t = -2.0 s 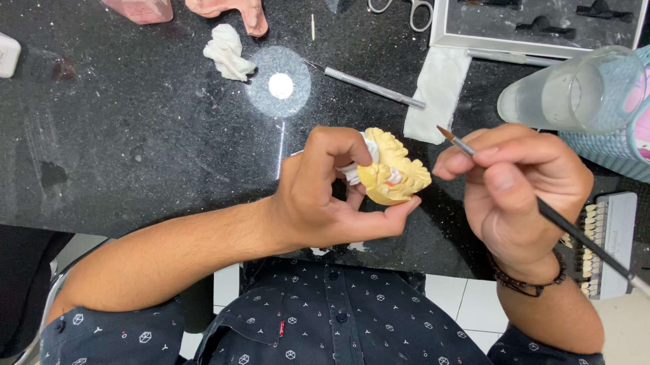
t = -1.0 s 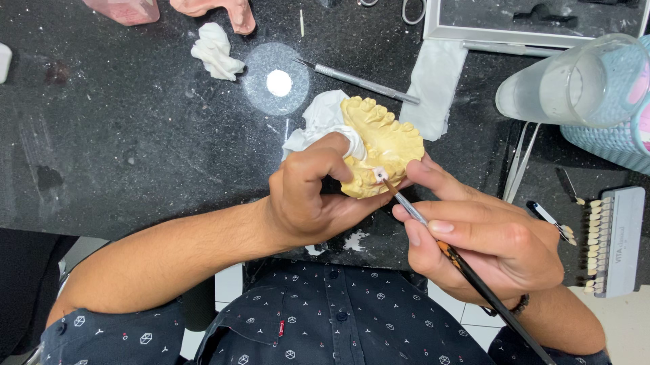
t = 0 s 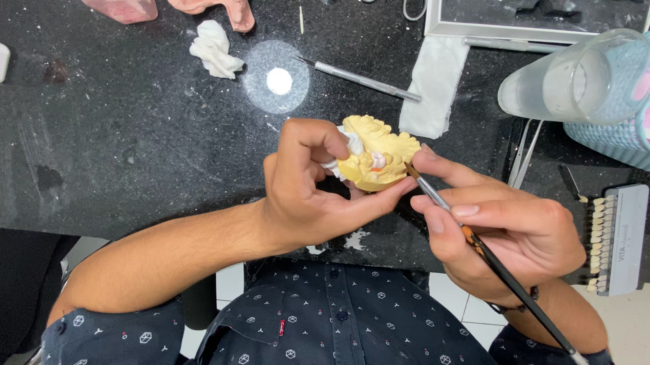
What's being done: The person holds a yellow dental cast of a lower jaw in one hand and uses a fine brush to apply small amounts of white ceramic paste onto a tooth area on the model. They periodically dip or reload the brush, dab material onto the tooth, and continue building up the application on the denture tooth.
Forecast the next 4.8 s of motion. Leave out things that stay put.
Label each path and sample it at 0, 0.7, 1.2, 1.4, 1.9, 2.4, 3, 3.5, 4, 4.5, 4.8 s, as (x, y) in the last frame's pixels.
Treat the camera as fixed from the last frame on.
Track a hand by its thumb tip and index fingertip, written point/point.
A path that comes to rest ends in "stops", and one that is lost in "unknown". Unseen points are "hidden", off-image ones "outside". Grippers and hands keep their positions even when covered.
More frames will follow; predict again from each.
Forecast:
yellow dental cast: (378, 154) (379, 143) (342, 125) (269, 67) (290, 63) (335, 105) (358, 136) (358, 147) (309, 97) (289, 61) (291, 62)
fine black-handled brush: (498, 267) (487, 274) (528, 232) (489, 170) (467, 140) (516, 174) (480, 170) (460, 169) (480, 161) (476, 108) (472, 111)
large crumpled white tissue: (342, 150) (315, 121) (272, 107) (193, 54) (220, 44) (274, 61) (311, 93) (311, 113) (274, 80) (245, 53) (246, 54)
left hand: (402, 184)/(339, 146) (395, 183)/(345, 176) (371, 175)/(301, 174) (316, 112)/(232, 117) (317, 109)/(252, 102) (324, 146)/(279, 153) (347, 165)/(305, 155) (344, 188)/(337, 84) (331, 137)/(298, 38) (317, 97)/(251, 12) (318, 97)/(252, 11)
right hand: (441, 209)/(463, 197) (439, 226)/(470, 216) (458, 175)/(485, 165) (397, 153)/(408, 136) (372, 138)/(378, 139) (441, 137)/(452, 136) (433, 144)/(426, 111) (395, 156)/(399, 118) (393, 137)/(391, 114) (381, 129)/(380, 124) (376, 128)/(374, 126)

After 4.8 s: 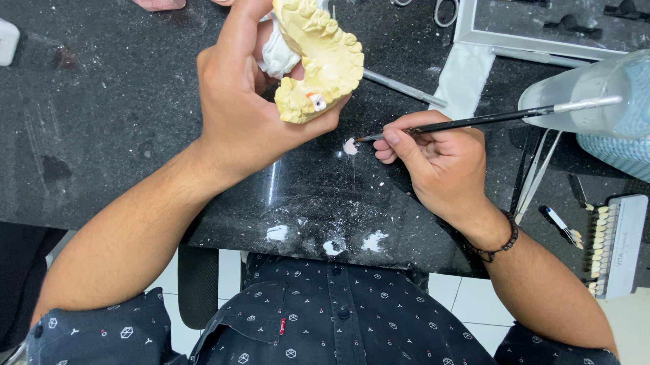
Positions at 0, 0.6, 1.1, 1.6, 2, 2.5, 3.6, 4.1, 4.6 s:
fine black-handled brush: (490, 119) (489, 116) (486, 118) (492, 111) (484, 135) (639, 155) (510, 177) (546, 181) (541, 184)
large crumpled white tissue: (277, 51) (278, 53) (280, 55) (281, 55) (283, 57) (281, 51) (272, 37) stops
left hand: (343, 98)/(292, 8) (346, 100)/(294, 8) (348, 102)/(298, 7) (347, 102)/(299, 11) (349, 102)/(301, 11) (345, 97)/(299, 3) (341, 80)/(294, 17) stops
right hand: (392, 131)/(390, 128) (393, 131)/(391, 127) (390, 132)/(387, 128) (400, 128)/(397, 124) (386, 140)/(385, 134) (578, 164)/(581, 142) (439, 155)/(451, 148) (503, 145)/(520, 137) (506, 145)/(514, 149)

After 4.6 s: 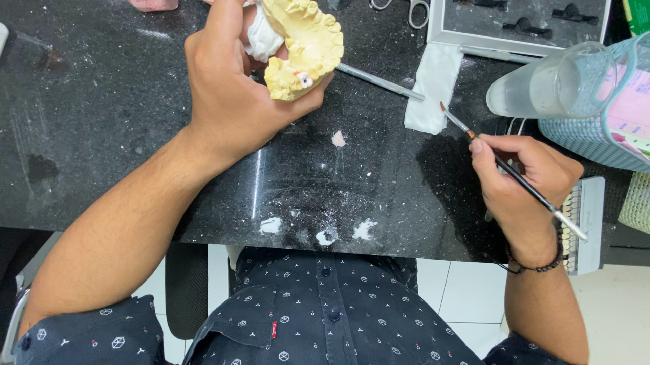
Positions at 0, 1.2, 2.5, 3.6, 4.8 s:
yellow dental cast: (307, 47) (312, 65) (324, 88) (347, 111) (355, 137)
fine black-handled brush: (513, 170) (455, 179) (474, 204) (485, 228) (449, 248)
large crumpled white tissue: (262, 36) (268, 51) (288, 63) (322, 62) (349, 80)
left hand: (327, 72)/(279, 12) (331, 92)/(277, 9) (346, 114)/(295, 32) (362, 153)/(331, 52) (367, 184)/(351, 80)
right hand: (480, 137)/(487, 141) (374, 161)/(384, 158) (416, 170)/(434, 159) (427, 193)/(444, 180) (393, 212)/(411, 197)

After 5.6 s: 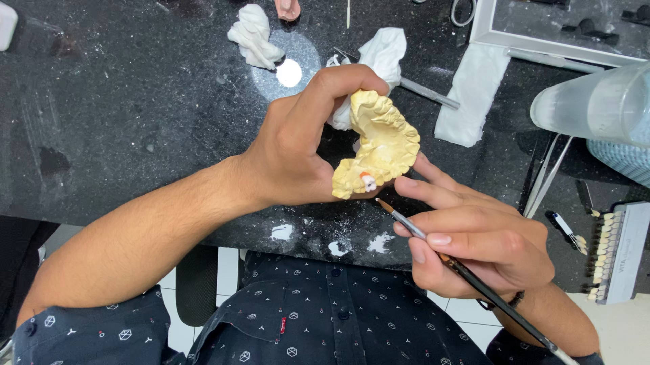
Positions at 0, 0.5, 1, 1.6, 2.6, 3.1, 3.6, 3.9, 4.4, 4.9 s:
yellow dental cast: (381, 146) (381, 150) (380, 148) (356, 115) (371, 116) (379, 156) (384, 152) stops
fine black-handled brush: (475, 282) (468, 283) (468, 282) (504, 269) (508, 270) (476, 282) (486, 276) (489, 275) (486, 273) (486, 271)
large crumpled white tissue: (372, 71) (377, 72) (378, 73) (366, 85) (350, 72) (371, 68) stops
left hand: (397, 182)/(377, 87) (394, 183)/(375, 88) (396, 189)/(375, 86) (392, 156)/(350, 89) (399, 162)/(357, 60) (391, 181)/(371, 95) (394, 189)/(384, 86) (394, 188)/(388, 84) stops
right hand: (412, 231)/(437, 221) (401, 233)/(430, 220) (413, 237)/(446, 226) (466, 219)/(492, 214) (464, 224)/(493, 213) (414, 235)/(444, 225) (416, 225)/(445, 215) (412, 221)/(445, 212) (403, 216)/(431, 208) (403, 217)/(425, 205)

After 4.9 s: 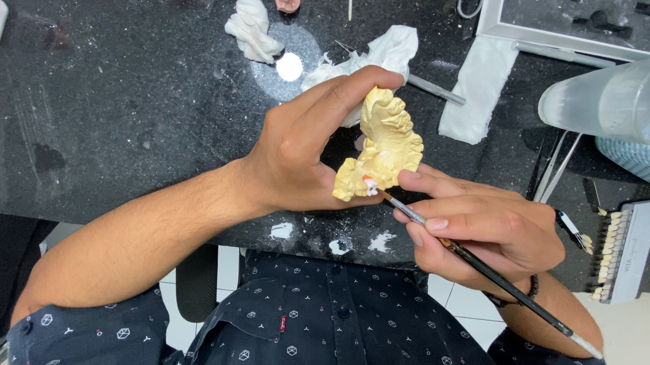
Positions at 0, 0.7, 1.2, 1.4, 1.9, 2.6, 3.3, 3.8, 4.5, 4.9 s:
yellow dental cast: (384, 147) (364, 107) (367, 122) (382, 139) (398, 151) (399, 161) (400, 161) (399, 162) (400, 164) (392, 177)
fine black-handled brush: (490, 273) (522, 257) (505, 253) (492, 256) (481, 280) (475, 279) (470, 279) (466, 278) (472, 280) (488, 284)
large crumpled white tissue: (374, 63) (361, 73) (383, 71) (402, 78) (392, 84) (394, 93) (395, 92) (394, 92) (393, 92) (395, 106)
left hand: (397, 187)/(392, 81) (371, 157)/(379, 40) (383, 166)/(374, 65) (384, 172)/(388, 97) (381, 188)/(416, 119) (378, 202)/(432, 124) (379, 204)/(440, 121) (377, 202)/(437, 123) (382, 203)/(427, 123) (387, 211)/(378, 136)
right hand: (406, 216)/(428, 205) (465, 207)/(489, 197) (443, 197)/(470, 186) (421, 198)/(448, 188) (400, 215)/(426, 215) (401, 219)/(426, 221) (398, 217)/(421, 220) (394, 220)/(417, 217) (403, 220)/(425, 221) (417, 225)/(444, 225)

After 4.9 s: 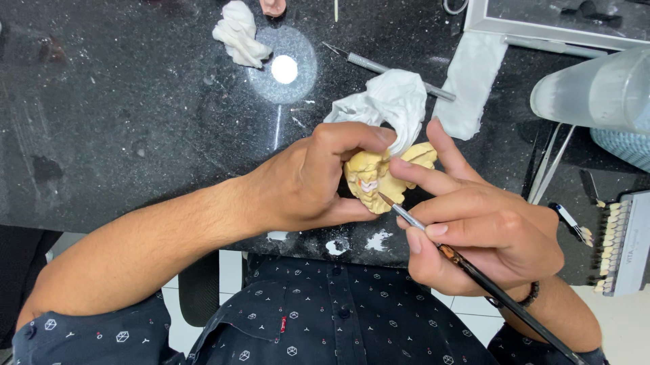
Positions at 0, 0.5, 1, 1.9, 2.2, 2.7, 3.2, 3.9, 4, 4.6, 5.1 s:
yellow dental cast: (386, 175) (370, 152) (358, 144) (359, 144) (360, 152) stops
fine black-handled brush: (481, 280) (485, 290) (481, 285) (477, 292) (460, 290) (459, 291) (457, 291) (474, 293) (472, 293) stops
large crumpled white tissue: (386, 104) (373, 92) (367, 91) (365, 87) (364, 92) stops
left hand: (382, 210)/(369, 135) (365, 178)/(348, 126) (350, 168)/(352, 127) (351, 164)/(352, 133) (352, 169)/(355, 146) (353, 171)/(356, 147) (354, 174)/(357, 151) (354, 172)/(361, 154) (355, 172)/(359, 155) (351, 169)/(356, 152) (349, 170)/(356, 153)
right hand: (410, 222)/(437, 222) (379, 209)/(405, 217) (382, 199)/(409, 213) (380, 200)/(404, 218) (374, 208)/(399, 223) (373, 207)/(398, 224) (372, 209)/(397, 224) (378, 210)/(403, 226) (377, 210)/(404, 225) (374, 212)/(398, 227) (373, 210)/(397, 225)

